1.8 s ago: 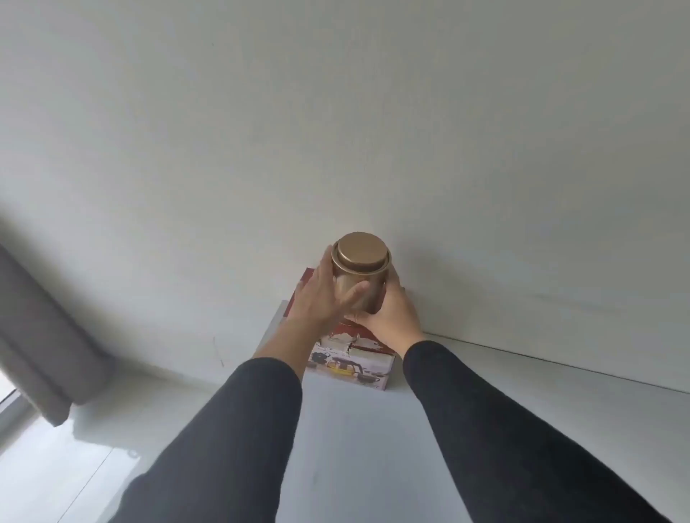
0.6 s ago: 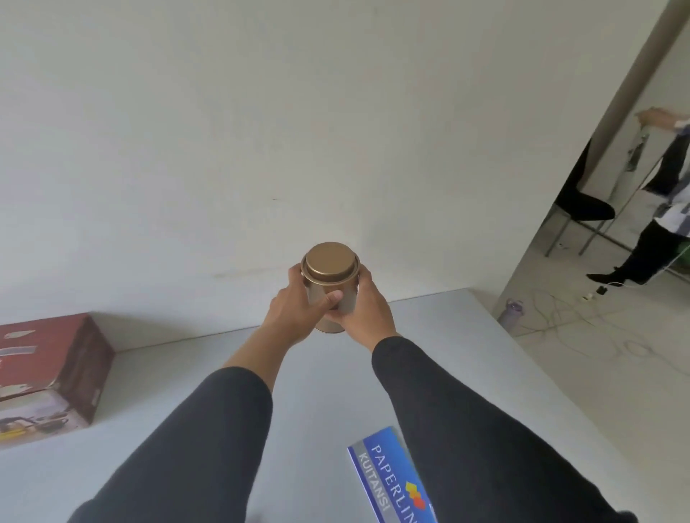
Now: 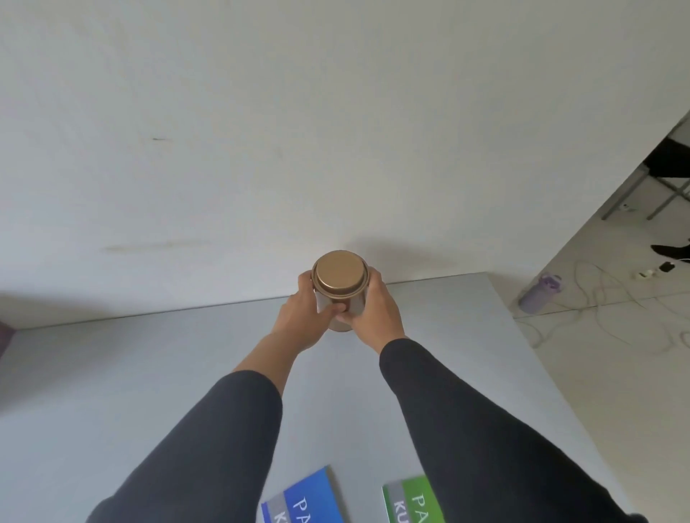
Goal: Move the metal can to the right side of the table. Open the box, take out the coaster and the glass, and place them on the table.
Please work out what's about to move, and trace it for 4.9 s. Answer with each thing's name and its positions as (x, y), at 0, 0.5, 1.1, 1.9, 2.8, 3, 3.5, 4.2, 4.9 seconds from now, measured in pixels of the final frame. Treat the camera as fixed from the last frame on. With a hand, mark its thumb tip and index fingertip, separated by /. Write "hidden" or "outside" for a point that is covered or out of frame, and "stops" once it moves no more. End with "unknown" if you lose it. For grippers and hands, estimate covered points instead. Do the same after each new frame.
red cardboard box: (4, 339) (4, 339) (4, 339) (4, 339) outside outside outside outside outside
left hand: (341, 302)/(315, 274) (342, 301)/(322, 270) (222, 308)/(188, 269) outside outside outside outside outside outside
right hand: (334, 310)/(356, 271) (347, 311)/(369, 269) (277, 315)/(322, 303) outside outside outside outside outside outside

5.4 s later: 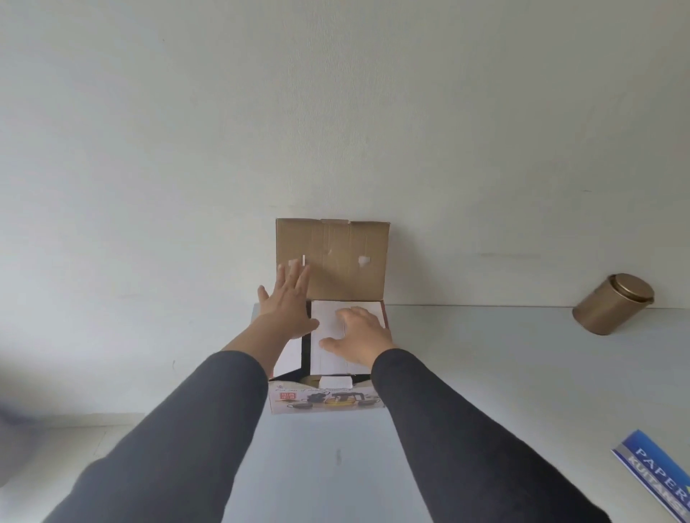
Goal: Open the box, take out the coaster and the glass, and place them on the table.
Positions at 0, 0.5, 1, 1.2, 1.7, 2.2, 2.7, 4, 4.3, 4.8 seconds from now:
round wooden coaster: hidden hidden hidden (358, 336) (358, 336) (354, 337) (351, 338) (361, 330) (412, 315) (539, 336)
round wooden coaster: hidden hidden hidden hidden hidden hidden (332, 377) (334, 358) (360, 326) (484, 326)
left hand: (315, 319)/(307, 263) (258, 312)/(278, 279) (267, 349)/(279, 323) (284, 344)/(281, 335) (315, 367)/(318, 325) (308, 371)/(321, 350) (321, 375)/(334, 358) (319, 344)/(312, 339) (346, 307)/(330, 300) (461, 301)/(445, 303)
right hand: (323, 336)/(335, 309) (307, 332)/(320, 337) (305, 343)/(314, 329) (364, 307)/(374, 293) (414, 364)/(423, 346) (364, 362)/(369, 319) (362, 370)/(365, 311) (362, 363)/(374, 294) (406, 350)/(428, 276) (536, 367)/(560, 303)

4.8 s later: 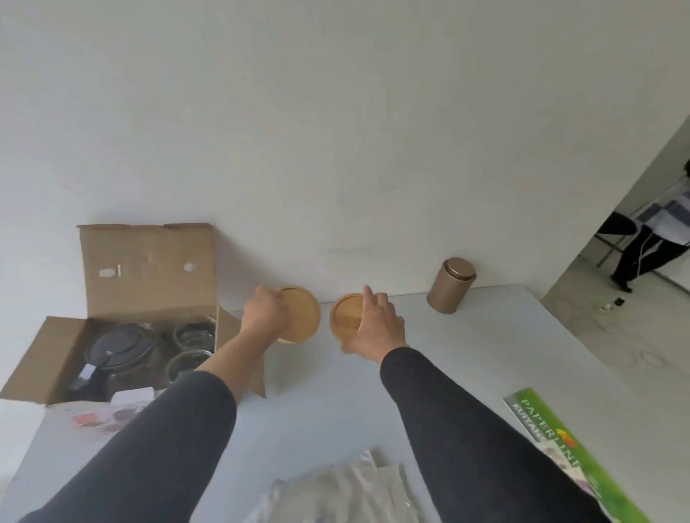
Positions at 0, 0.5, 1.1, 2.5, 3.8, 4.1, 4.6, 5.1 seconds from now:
round wooden coaster: (351, 317) (400, 317) (388, 310) stops
round wooden coaster: (295, 314) (357, 325) (356, 315) stops
glass cup with black handle: (189, 368) (189, 368) (189, 368) (189, 368) (172, 332) (233, 310) (382, 332) (408, 343)
left hand: (274, 293)/(268, 297) (339, 311)/(334, 319) (335, 304)/(333, 310) (125, 334)/(123, 323) (129, 387)/(135, 337) (191, 340)/(195, 310) (336, 377)/(328, 353) (362, 388)/(335, 350)
right hand: (343, 346)/(366, 285) (397, 334)/(409, 296) (386, 326)/(397, 293) (186, 357)/(212, 323) (138, 352)/(187, 308) (205, 320)/(245, 283) (355, 342)/(392, 321) (385, 353)/(417, 335)

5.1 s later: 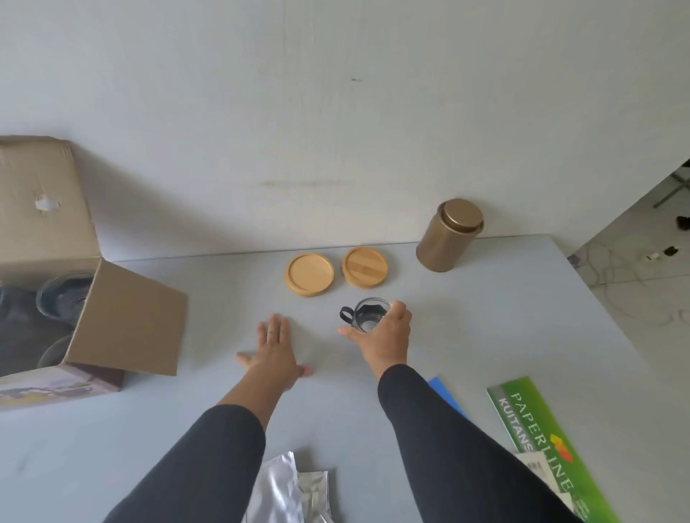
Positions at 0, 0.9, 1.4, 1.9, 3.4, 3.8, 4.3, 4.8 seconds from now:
glass cup with black handle: (65, 298) (65, 298) (65, 298) (51, 301) (229, 294) (310, 315) (308, 318) (310, 322)
left hand: (307, 366)/(280, 315) (304, 368)/(280, 318) (162, 296)/(165, 256) outside (132, 307)/(152, 286) (253, 379)/(239, 340) (254, 379)/(243, 334) (80, 311)/(108, 300)
right hand: (338, 328)/(387, 305) (351, 300)/(390, 269) (234, 264)/(259, 231) (36, 309)/(44, 304) (191, 313)/(248, 266) (285, 330)/(326, 294) (286, 333)/(324, 297) (133, 280)/(155, 265)

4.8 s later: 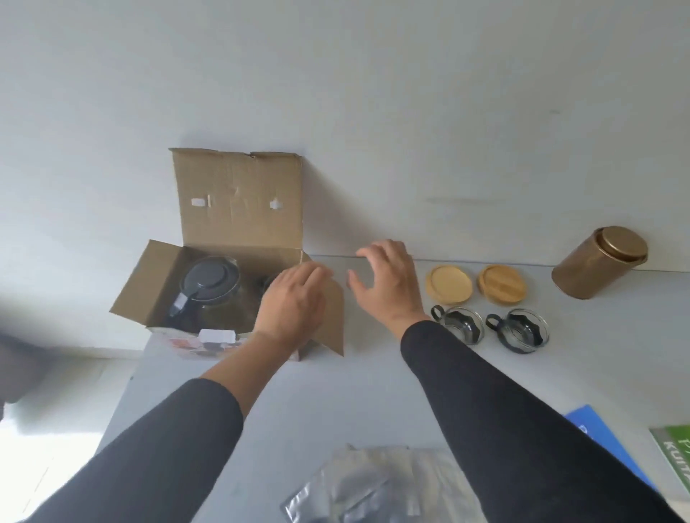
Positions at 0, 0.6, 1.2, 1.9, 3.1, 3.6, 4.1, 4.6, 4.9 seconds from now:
glass cup with black handle: hidden hidden (257, 306) (425, 316) (536, 372) (548, 381) stops
left hand: (316, 289)/(325, 283) (208, 286)/(204, 257) (208, 286)/(202, 256) (320, 287)/(322, 260) (445, 395)/(427, 351) (442, 354)/(432, 315) (243, 278)/(239, 247) (230, 280)/(228, 252) (229, 279)/(230, 253)
right hand: (351, 270)/(360, 259) (255, 318)/(267, 296) (240, 324)/(263, 287) (401, 312)/(428, 285) (510, 378)/(552, 348) (500, 325)/(521, 308) (288, 278)/(298, 281) (260, 306)/(270, 285) (266, 302)/(281, 270)

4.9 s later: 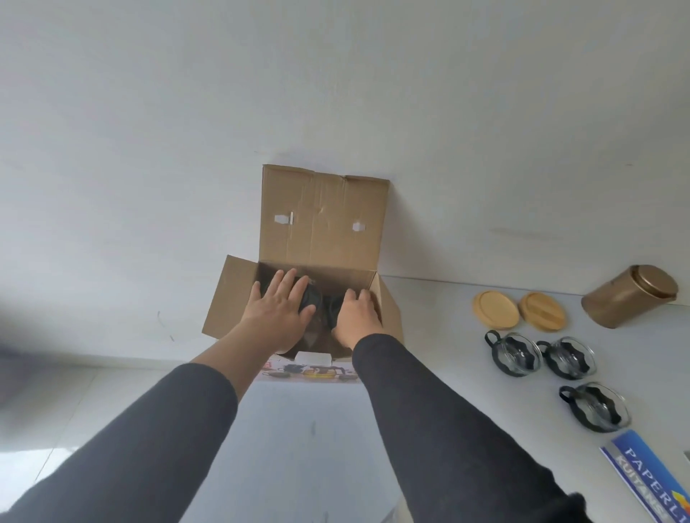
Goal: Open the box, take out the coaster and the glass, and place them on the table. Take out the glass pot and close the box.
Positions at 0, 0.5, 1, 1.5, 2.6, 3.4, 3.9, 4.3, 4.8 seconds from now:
glass cup with black handle: (339, 310) (338, 309) (383, 284) (498, 366) (535, 400) (539, 405) stops
glass pot with black lid: (308, 303) (308, 303) (308, 303) (308, 303) (308, 303) (308, 303) (308, 303) (287, 305) (292, 301)
left hand: (313, 301)/(307, 273) (310, 302)/(304, 273) (313, 300)/(307, 274) (457, 350)/(464, 326) (462, 410)/(444, 368) (346, 328)/(355, 297) (249, 314)/(256, 292) (244, 312)/(255, 297) (246, 312)/(254, 298)
right hand: (338, 324)/(350, 291) (338, 311)/(347, 288) (360, 302)/(389, 255) (481, 388)/(503, 343) (531, 415)/(544, 366) (409, 348)/(413, 322) (274, 339)/(289, 353) (259, 320)/(275, 332) (258, 306)/(275, 324)

